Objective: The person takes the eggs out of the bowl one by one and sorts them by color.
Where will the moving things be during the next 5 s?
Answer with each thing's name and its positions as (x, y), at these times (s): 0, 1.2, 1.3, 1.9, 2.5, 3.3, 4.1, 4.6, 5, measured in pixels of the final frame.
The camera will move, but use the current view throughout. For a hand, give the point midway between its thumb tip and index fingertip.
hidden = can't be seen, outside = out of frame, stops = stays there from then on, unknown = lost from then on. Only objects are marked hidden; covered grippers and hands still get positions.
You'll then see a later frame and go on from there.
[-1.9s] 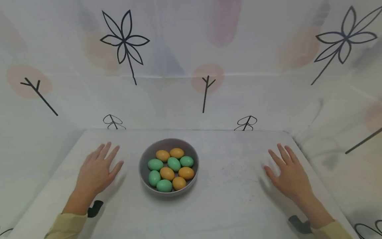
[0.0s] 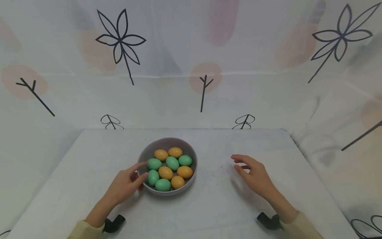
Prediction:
green egg: (154, 164) (154, 164) (154, 164) (154, 164) (154, 164) (153, 168) (152, 165) (158, 159) (170, 153)
right hand: (239, 162) (199, 143) (196, 142) (173, 136) (157, 155) (156, 169) (155, 166) (159, 160) (172, 153)

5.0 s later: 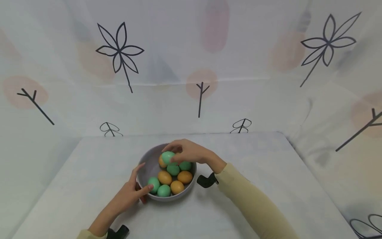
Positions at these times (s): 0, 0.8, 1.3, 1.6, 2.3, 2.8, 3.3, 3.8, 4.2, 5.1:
green egg: (169, 157) (209, 151) (215, 158) (215, 163) (214, 166) stops
right hand: (171, 157) (213, 151) (219, 158) (219, 162) (219, 165) (219, 164) (220, 164) (222, 156) (206, 152) (176, 159)

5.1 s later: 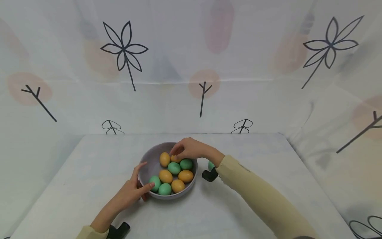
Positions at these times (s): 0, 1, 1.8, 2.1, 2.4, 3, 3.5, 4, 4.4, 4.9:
green egg: (174, 168) (174, 167) (174, 164) (175, 162) (179, 159) (197, 155) (217, 154) (229, 156) (231, 162) (230, 165)
right hand: (178, 158) (177, 168) (178, 167) (179, 164) (183, 161) (202, 158) (222, 157) (233, 159) (236, 164) (234, 166)

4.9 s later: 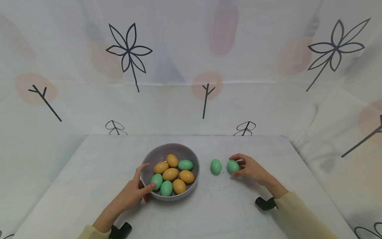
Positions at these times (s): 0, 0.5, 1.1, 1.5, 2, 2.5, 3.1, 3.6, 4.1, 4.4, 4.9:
right hand: (237, 169) (232, 167) (230, 167) (231, 167) (233, 165) (228, 155) (205, 157) (190, 157) (182, 163) (185, 166) (186, 169)

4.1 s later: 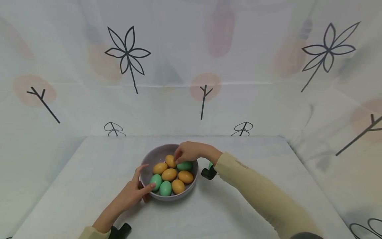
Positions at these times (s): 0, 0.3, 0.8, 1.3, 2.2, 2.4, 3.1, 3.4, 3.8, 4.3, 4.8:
green egg: (184, 166) (184, 166) (181, 166) (181, 167) (182, 163) (183, 162) (190, 157) (207, 154) (228, 152) (240, 158) (239, 164)
right hand: (180, 163) (183, 166) (185, 169) (184, 170) (186, 167) (186, 166) (195, 158) (212, 153) (233, 151) (246, 157) (245, 163)

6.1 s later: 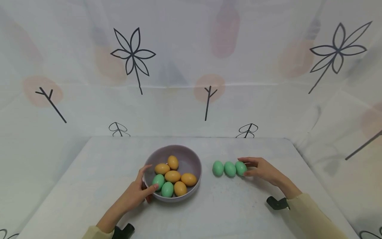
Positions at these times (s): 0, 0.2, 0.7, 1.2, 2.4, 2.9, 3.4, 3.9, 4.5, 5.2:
green egg: (158, 182) (158, 182) (158, 182) (158, 182) (158, 182) (158, 182) (160, 183) (161, 184) (160, 182) (169, 167)
right hand: (247, 168) (247, 167) (248, 164) (238, 153) (173, 161) (160, 171) (163, 182) (165, 185) (163, 184) (172, 168)

